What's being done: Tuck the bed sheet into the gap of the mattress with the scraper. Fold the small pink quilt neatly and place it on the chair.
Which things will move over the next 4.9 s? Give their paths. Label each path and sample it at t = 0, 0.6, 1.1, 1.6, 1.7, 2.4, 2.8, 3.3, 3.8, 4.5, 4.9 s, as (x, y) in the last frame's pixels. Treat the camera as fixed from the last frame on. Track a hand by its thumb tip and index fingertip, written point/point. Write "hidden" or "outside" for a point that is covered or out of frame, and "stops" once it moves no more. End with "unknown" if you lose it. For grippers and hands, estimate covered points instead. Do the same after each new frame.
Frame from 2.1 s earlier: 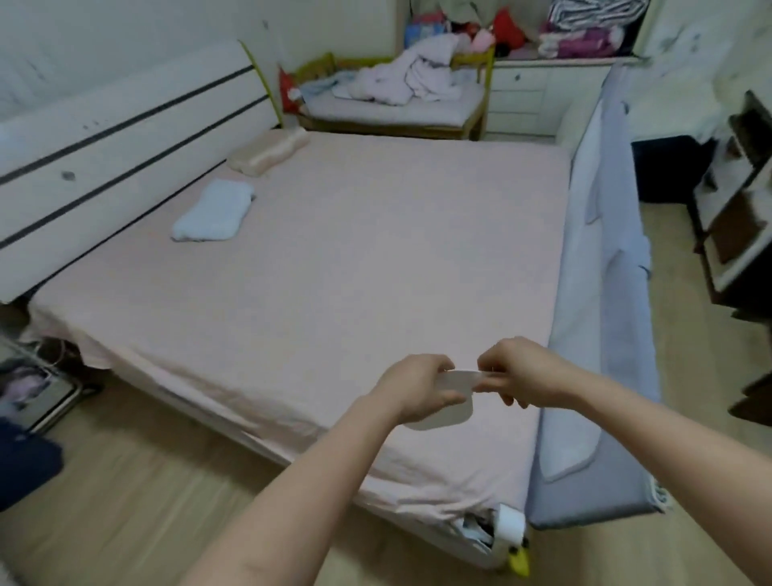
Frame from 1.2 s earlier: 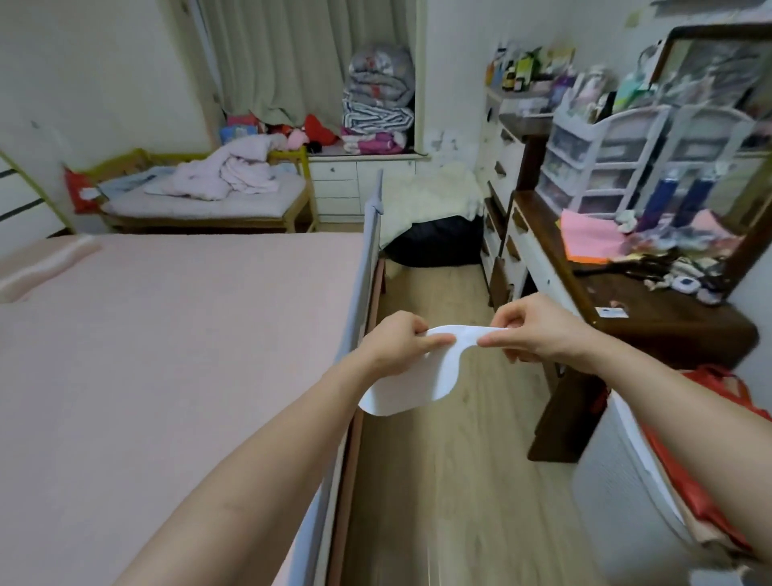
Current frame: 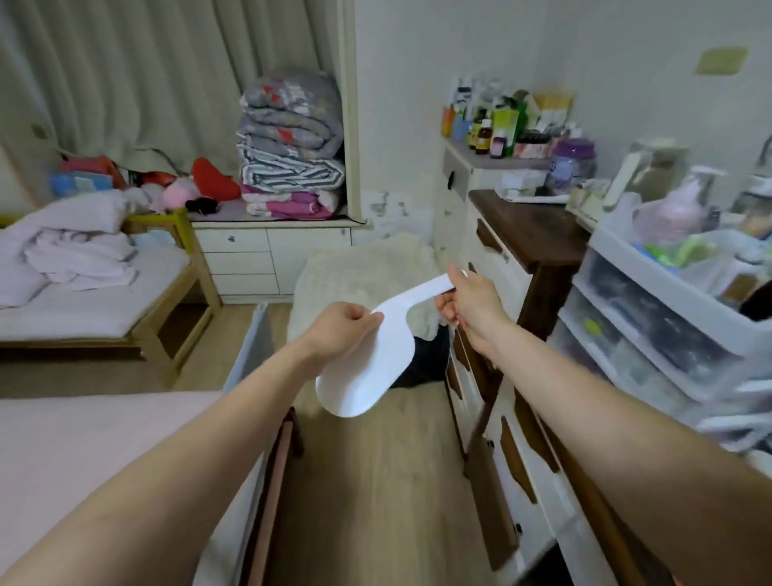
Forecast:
white plastic scraper: (381, 350) (338, 197) (283, 156) (236, 124) (231, 111) (296, 64) (323, 70) (333, 74) (335, 71) hidden hidden
left hand: (381, 313)/(367, 333) (331, 207)/(337, 201) (283, 149)/(279, 155) (235, 113)/(231, 117) (225, 99)/(227, 104) (294, 48)/(296, 52) (321, 62)/(325, 67) (332, 65)/(335, 71) (332, 75)/(333, 79) (164, 90)/(162, 91) (36, 168)/(30, 173)
right hand: (453, 267)/(441, 286) (365, 172)/(357, 177) (290, 124)/(299, 133) (250, 103)/(252, 113) (240, 98)/(241, 105) (299, 49)/(300, 52) (325, 57)/(327, 64) (334, 59)/(338, 63) (337, 72)/(338, 77) (182, 82)/(183, 86) (87, 160)/(93, 161)

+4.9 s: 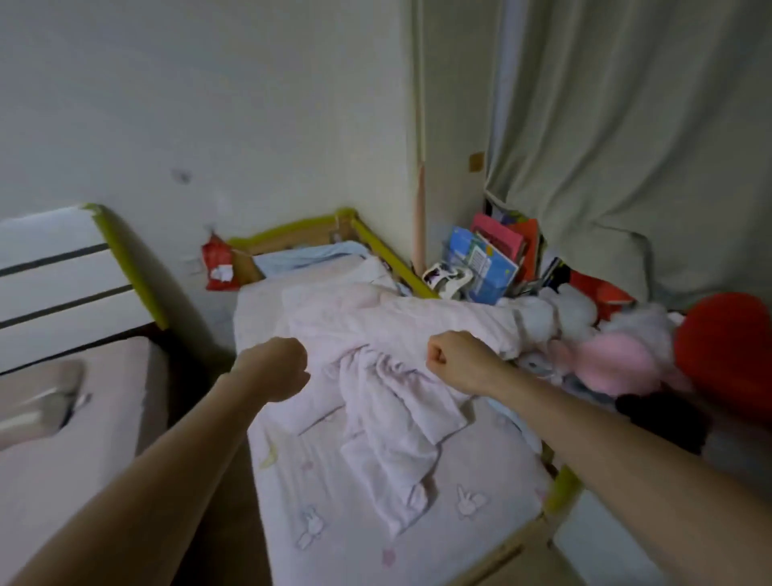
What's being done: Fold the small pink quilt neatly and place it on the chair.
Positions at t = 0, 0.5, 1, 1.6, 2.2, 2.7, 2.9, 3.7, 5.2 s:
small pink strawberry-print quilt: (380, 369) (380, 369) (371, 315) (332, 309) outside outside outside outside hidden
left hand: (308, 366)/(301, 364) (305, 346)/(302, 344) (357, 328)/(355, 315) (328, 282)/(322, 277) outside unknown
right hand: (430, 358)/(439, 370) (379, 342)/(393, 335) (403, 325)/(402, 319) (366, 257)/(375, 267) (90, 333)/(84, 324) outside unknown

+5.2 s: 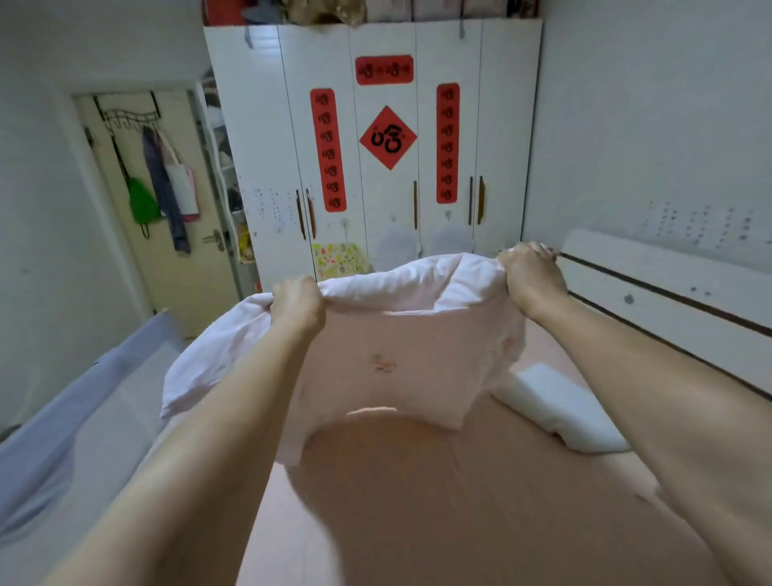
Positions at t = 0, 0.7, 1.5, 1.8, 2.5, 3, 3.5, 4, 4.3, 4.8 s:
small pink strawberry-print quilt: (374, 350) outside (549, 558) (549, 558) (549, 558) (549, 558) outside outside (673, 565) (732, 575)
left hand: (301, 306)/(306, 295) outside outside outside outside (656, 569)/(631, 561) outside outside outside outside
right hand: (516, 260)/(508, 259) outside outside outside outside (740, 574)/(733, 571) outside/(567, 568) (642, 546)/(644, 549) outside outside

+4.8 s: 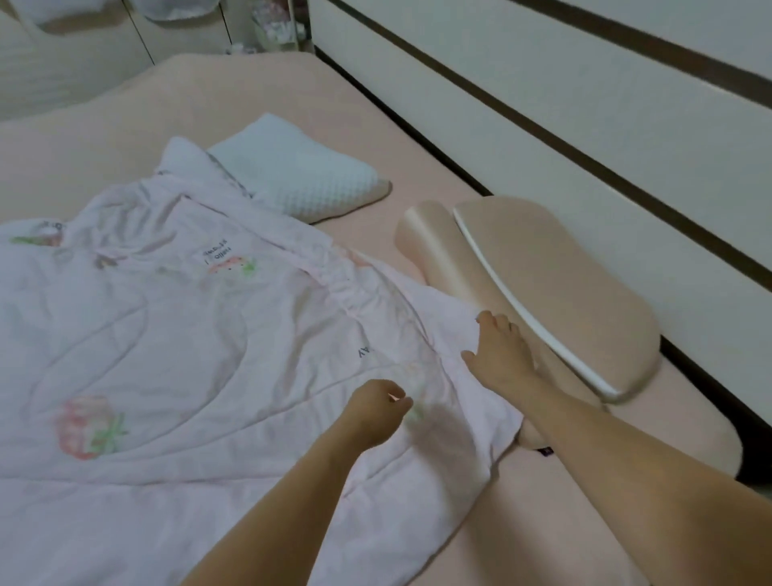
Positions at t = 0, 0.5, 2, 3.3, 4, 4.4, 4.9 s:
small pink strawberry-print quilt: (205, 387) (437, 286) outside outside outside outside outside
left hand: (409, 395)/(405, 395) (523, 317)/(473, 324) outside outside (55, 398)/(32, 414) (153, 394)/(161, 396) (139, 358)/(126, 351)
right hand: (463, 349)/(480, 321) (551, 348)/(558, 355) outside outside (72, 355)/(61, 341) (185, 320)/(216, 271) (183, 240)/(186, 254)

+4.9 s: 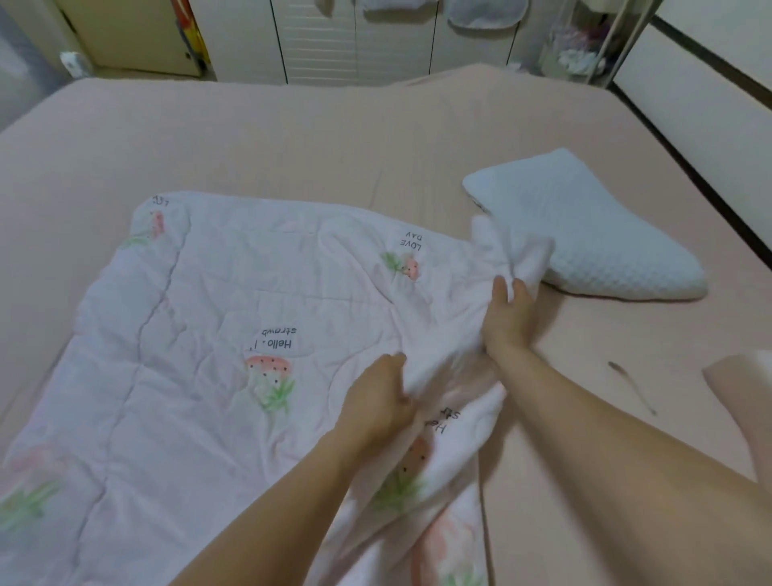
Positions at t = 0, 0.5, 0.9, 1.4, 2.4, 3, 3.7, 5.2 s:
small pink strawberry-print quilt: (283, 387) (223, 326) (233, 317) (188, 343) outside outside outside hidden
left hand: (414, 394)/(404, 379) (140, 270)/(135, 250) (121, 332)/(83, 333) (75, 399)/(64, 414) outside outside outside unknown
right hand: (497, 281)/(491, 295) (283, 187)/(268, 193) (148, 293)/(177, 270) (114, 294)/(106, 296) outside outside outside unknown

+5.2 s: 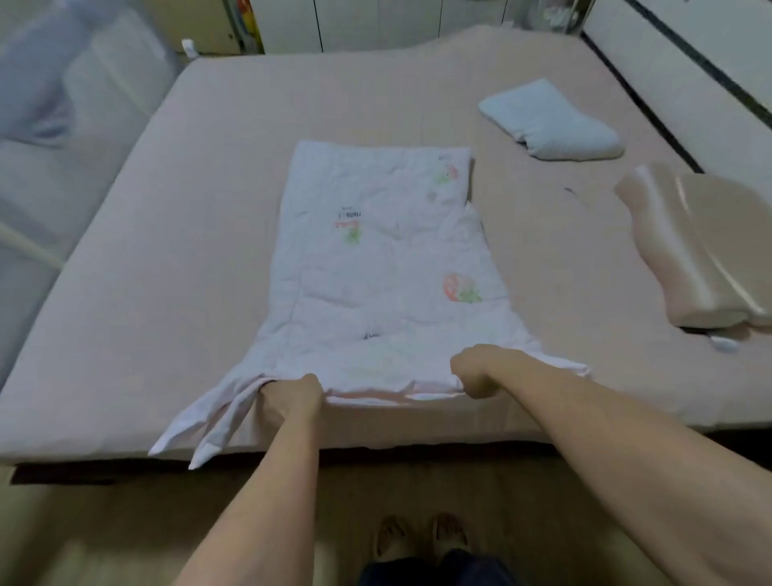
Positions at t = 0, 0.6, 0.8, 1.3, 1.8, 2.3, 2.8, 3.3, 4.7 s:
small pink strawberry-print quilt: (380, 278) (390, 233) (395, 220) (393, 214) (391, 226) (393, 212) (204, 145) outside hidden
left hand: (306, 381)/(294, 386) (326, 204)/(295, 205) (332, 166)/(305, 168) (360, 157)/(339, 144) (371, 192)/(366, 169) (331, 170)/(331, 174) (54, 134)/(59, 144) outside unknown
right hand: (473, 373)/(464, 373) (491, 201)/(483, 204) (471, 159)/(465, 159) (441, 157)/(441, 142) (414, 194)/(424, 180) (421, 174)/(419, 168) (225, 66)/(229, 63) outside unknown

